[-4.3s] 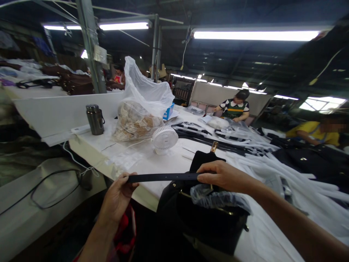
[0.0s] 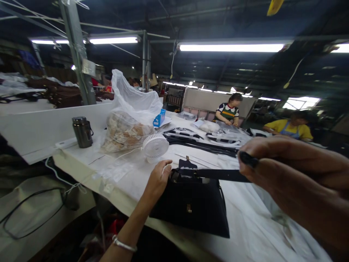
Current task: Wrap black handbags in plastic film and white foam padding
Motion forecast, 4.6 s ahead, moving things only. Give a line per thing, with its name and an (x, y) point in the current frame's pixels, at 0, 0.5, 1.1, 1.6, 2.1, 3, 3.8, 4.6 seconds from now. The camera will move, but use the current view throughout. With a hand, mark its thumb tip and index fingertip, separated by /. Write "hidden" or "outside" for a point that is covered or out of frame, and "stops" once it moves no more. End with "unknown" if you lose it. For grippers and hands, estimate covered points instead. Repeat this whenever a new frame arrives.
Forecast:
black handbag with plastic-wrapped handle: (192, 204) (190, 220) (189, 227) (190, 225) (189, 222) (188, 228) (188, 223) (185, 228)
left hand: (170, 167)/(174, 163) (177, 186)/(181, 178) (175, 197)/(178, 188) (177, 201)/(177, 190) (173, 199)/(174, 189) (155, 198)/(151, 205) (138, 201)/(141, 203) (156, 217)/(158, 210)
right hand: (246, 163)/(242, 158) (216, 184)/(213, 186) (184, 191)/(186, 196) (182, 191)/(181, 193) (174, 202)/(175, 194) (173, 207)/(174, 203) (172, 205)/(171, 199) (169, 212)/(179, 221)

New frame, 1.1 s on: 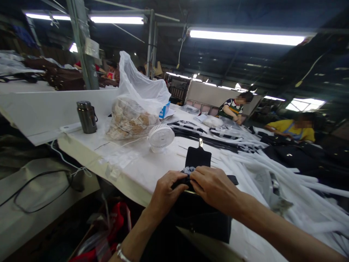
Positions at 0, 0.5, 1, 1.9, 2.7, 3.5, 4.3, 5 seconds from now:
left hand: (184, 185)/(188, 177) (186, 188)/(186, 178) (182, 186)/(184, 177) (165, 184)/(161, 191) (148, 186)/(150, 188) (166, 201)/(167, 195) (171, 201)/(173, 198) (172, 198)/(172, 197)
right hand: (194, 180)/(195, 185) (192, 180)/(191, 182) (184, 189)/(185, 182) (183, 193)/(184, 190) (184, 192)/(181, 187) (179, 197)/(189, 207) (181, 199)/(191, 202) (181, 200)/(185, 198)

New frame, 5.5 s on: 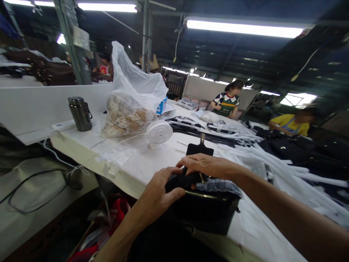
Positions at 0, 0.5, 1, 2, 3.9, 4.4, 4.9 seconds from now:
black handbag with plastic-wrapped handle: (202, 205) (208, 206) (210, 207) (208, 206) hidden hidden (214, 176)
left hand: (179, 189)/(180, 173) (188, 185)/(186, 183) (194, 181)/(189, 186) (185, 168)/(185, 163) unknown
right hand: (181, 160)/(178, 172) (194, 171)/(185, 166) (195, 178)/(187, 168) (222, 181)/(215, 150) unknown

